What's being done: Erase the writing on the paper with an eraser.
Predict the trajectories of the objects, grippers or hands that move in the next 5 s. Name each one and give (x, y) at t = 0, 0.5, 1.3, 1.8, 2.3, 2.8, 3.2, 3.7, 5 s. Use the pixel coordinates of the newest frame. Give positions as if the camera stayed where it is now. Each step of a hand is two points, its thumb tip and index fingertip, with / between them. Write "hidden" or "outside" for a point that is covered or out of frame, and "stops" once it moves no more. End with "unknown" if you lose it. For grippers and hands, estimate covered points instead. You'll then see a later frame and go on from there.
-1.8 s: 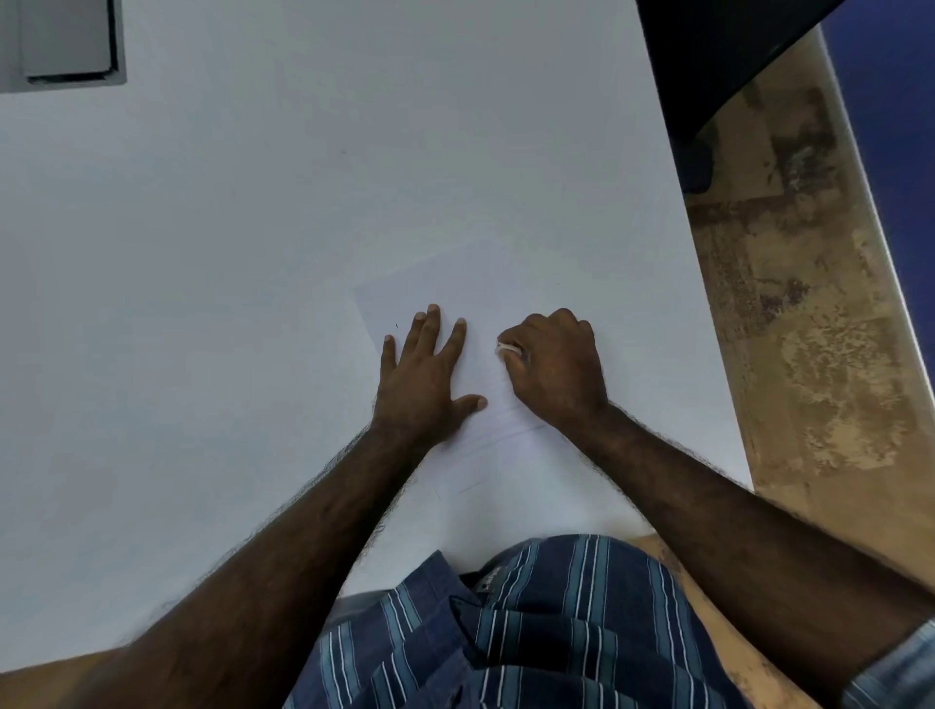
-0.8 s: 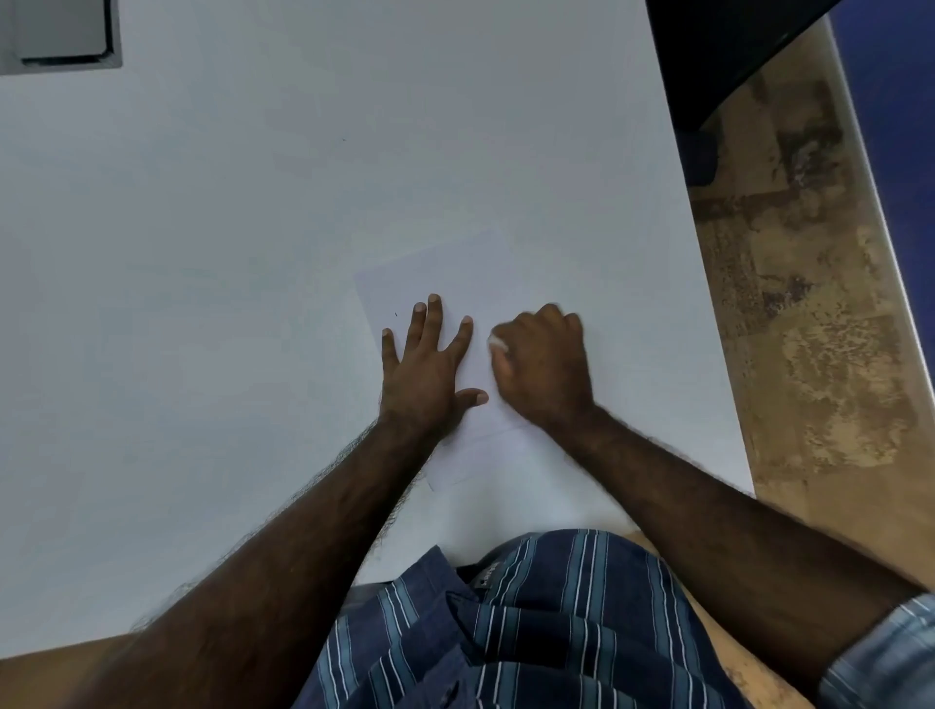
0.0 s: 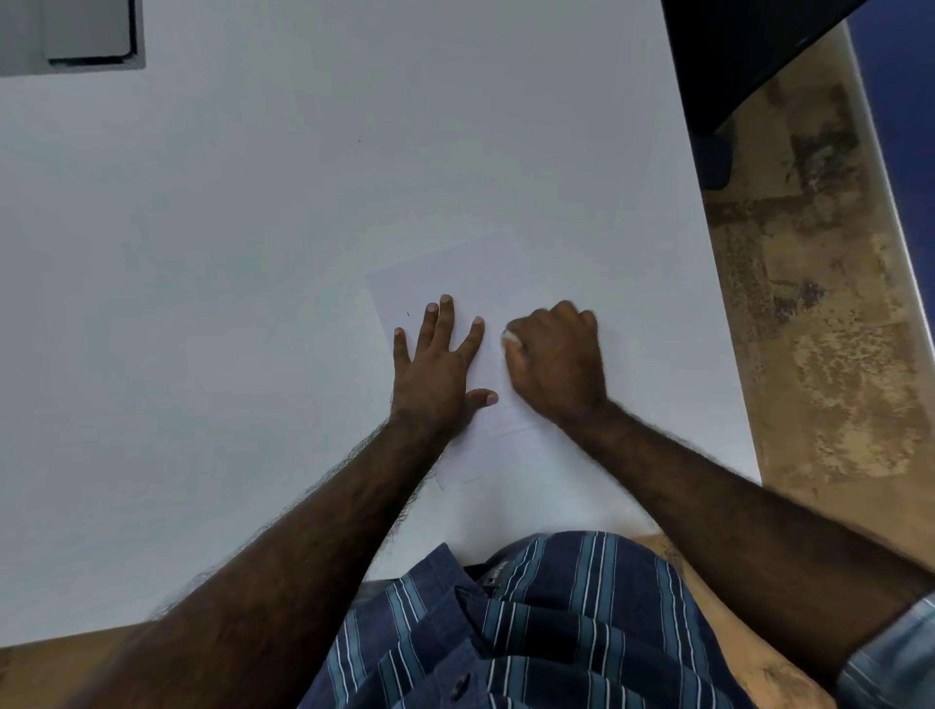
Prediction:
small white eraser: (511, 338) (496, 370) (536, 327) (452, 384) (471, 351) (470, 349) (457, 353) (435, 387) (442, 407)
left hand: (496, 388)/(474, 313) (499, 388)/(474, 313) (441, 424)/(401, 343) (444, 428)/(401, 349) stops
right hand: (519, 338)/(520, 341) (506, 368)/(507, 367) (545, 328)/(545, 328) (457, 384)/(458, 382) (478, 352)/(479, 354) (475, 348)/(476, 351) (463, 351)/(464, 352) (438, 382)/(440, 385) (443, 407)/(446, 404)

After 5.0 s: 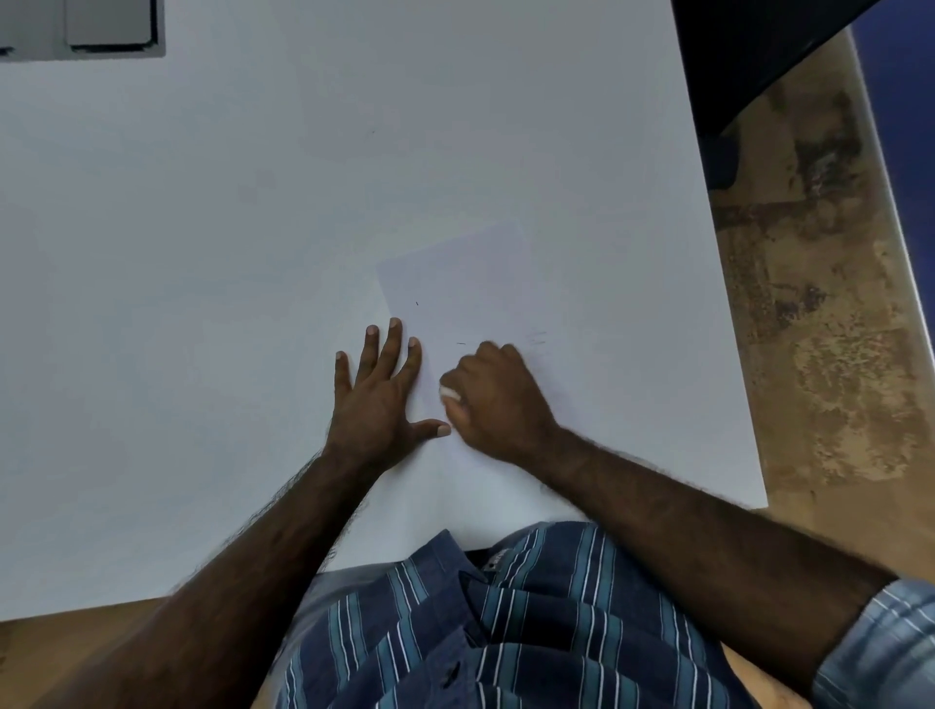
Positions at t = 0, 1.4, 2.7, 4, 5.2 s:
small white eraser: (450, 393) (448, 421) (446, 419) (473, 387) (491, 374)
left hand: (454, 420)/(413, 336) (461, 435)/(422, 346) (461, 437)/(421, 348) (462, 438)/(421, 345) (477, 431)/(456, 338)
right hand: (452, 393)/(454, 391) (450, 420)/(448, 419) (448, 419)/(449, 418) (479, 386)/(479, 383) (495, 374)/(493, 375)

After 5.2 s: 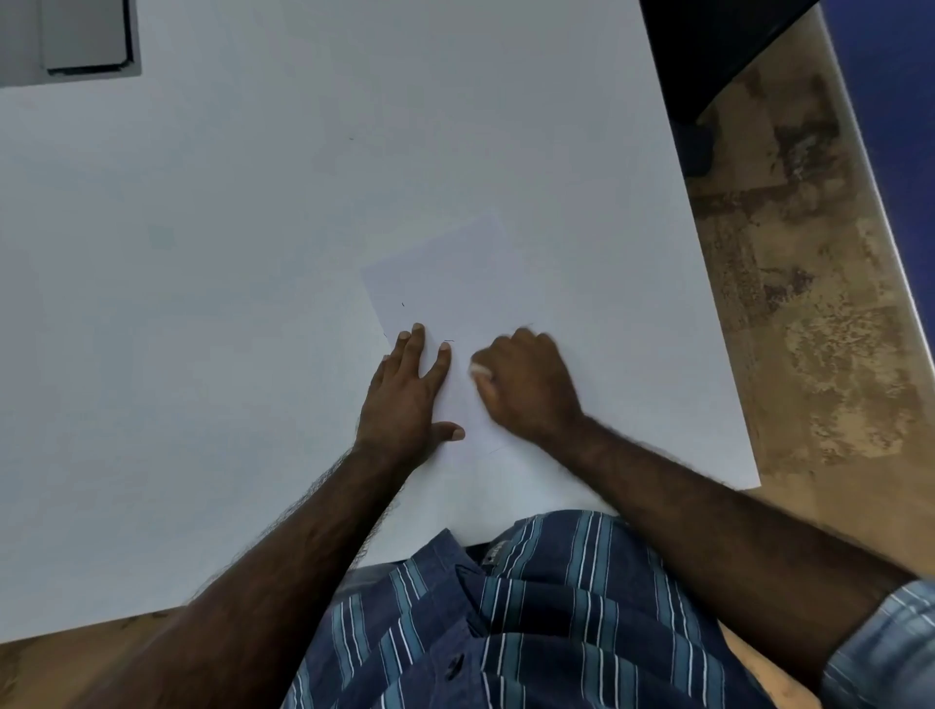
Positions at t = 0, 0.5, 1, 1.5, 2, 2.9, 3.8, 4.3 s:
small white eraser: (479, 370) (501, 333) (497, 329) (472, 327) (487, 314) (499, 368) (524, 331) (516, 330)
left hand: (468, 427)/(442, 337) (466, 427)/(441, 336) (465, 427)/(440, 336) (466, 426)/(439, 337) (465, 426)/(438, 338) (485, 398)/(464, 319) stops
right hand: (483, 369)/(482, 371) (507, 332)/(510, 334) (503, 329)/(505, 332) (476, 326)/(477, 325) (485, 317)/(489, 315) (502, 369)/(501, 369) (532, 330)/(532, 333) (522, 329)/(523, 331)

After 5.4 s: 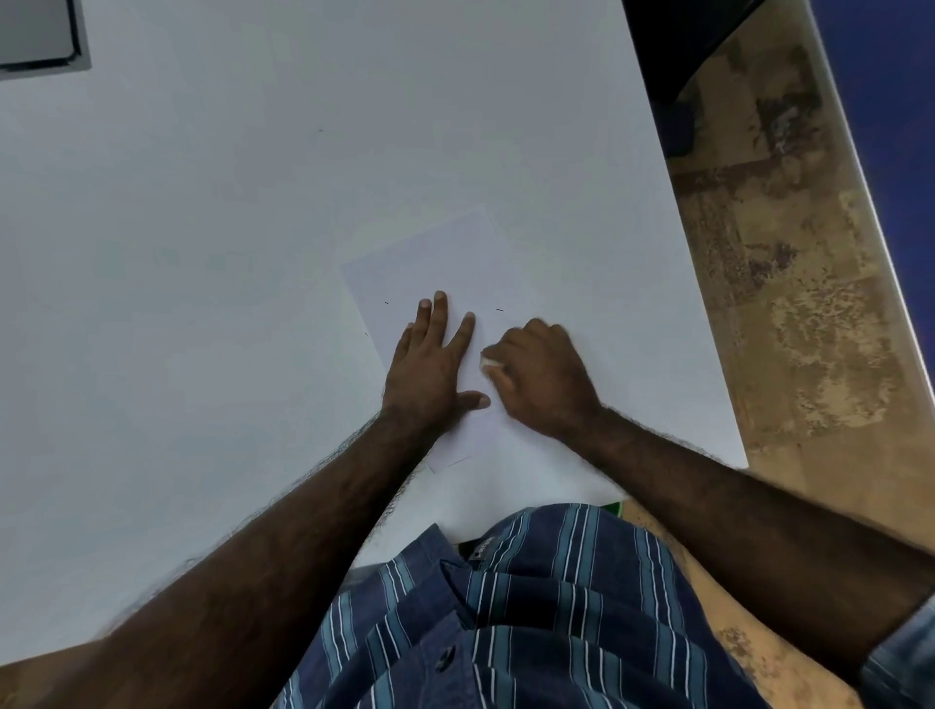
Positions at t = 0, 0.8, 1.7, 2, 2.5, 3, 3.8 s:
small white eraser: (492, 364) (513, 325) (487, 348) (514, 314) (497, 340) (492, 351) (519, 349)
right hand: (497, 362)/(495, 363) (523, 323)/(525, 327) (494, 342)/(498, 348) (524, 312)/(530, 319) (503, 338)/(506, 338) (497, 351)/(502, 347) (530, 358)/(526, 353)

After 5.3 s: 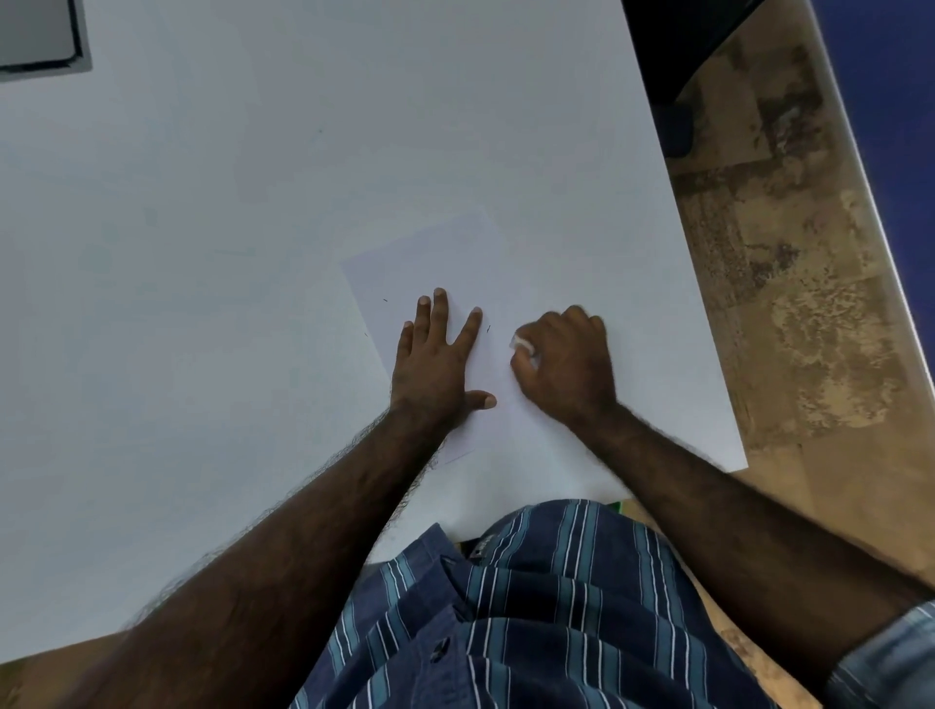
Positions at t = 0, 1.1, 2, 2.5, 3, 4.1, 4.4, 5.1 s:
small white eraser: (523, 345) (507, 306) (495, 334) (438, 416) (427, 423) (422, 415) (442, 395) (475, 376)
left hand: (497, 395)/(472, 302) (497, 395)/(469, 301) (443, 405)/(412, 330) (434, 436)/(401, 348) stops
right hand: (530, 351)/(527, 349) (513, 311)/(514, 311) (502, 340)/(500, 339) (441, 417)/(439, 414) (438, 423)/(442, 418) (430, 422)/(432, 413) (449, 395)/(450, 395) (485, 382)/(482, 381)

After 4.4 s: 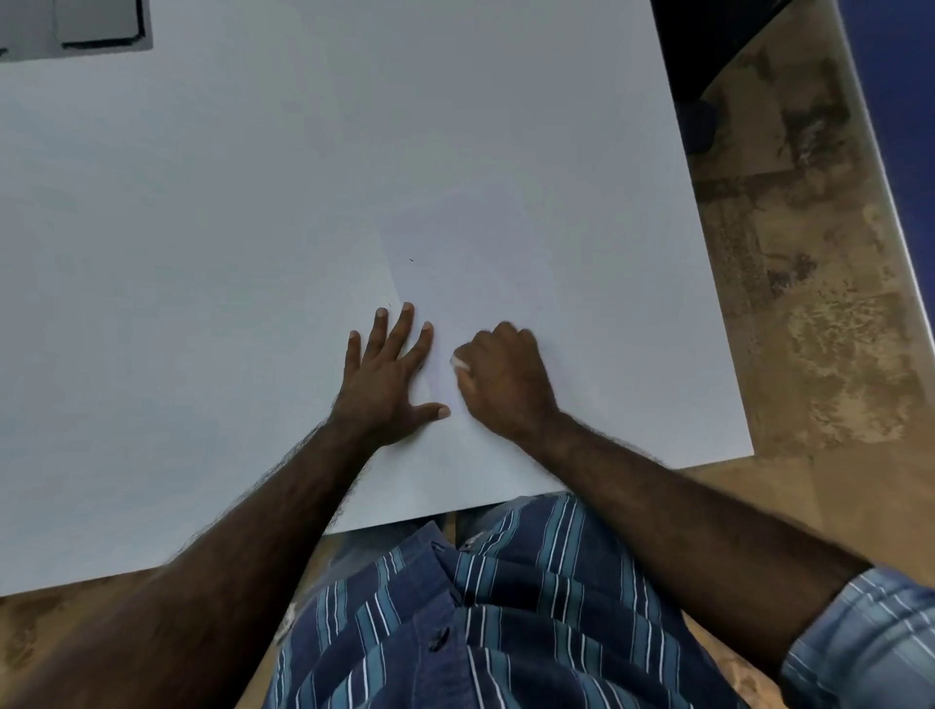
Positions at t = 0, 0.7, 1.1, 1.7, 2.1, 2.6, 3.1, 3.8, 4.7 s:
small white eraser: (460, 364) (492, 348) (484, 354) (453, 379) (465, 359) (496, 328) (465, 382) (512, 356) (484, 366)
left hand: (450, 406)/(425, 320) (449, 406)/(425, 317) (449, 406)/(425, 317) (450, 405)/(426, 318) (449, 406)/(426, 318) (448, 406)/(427, 318) (460, 404)/(457, 307) stops
right hand: (467, 364)/(467, 365) (502, 353)/(499, 353) (492, 359)/(491, 358) (459, 384)/(459, 380) (472, 365)/(471, 364) (506, 333)/(505, 334) (469, 384)/(467, 383) (518, 364)/(515, 363) (491, 371)/(488, 367)

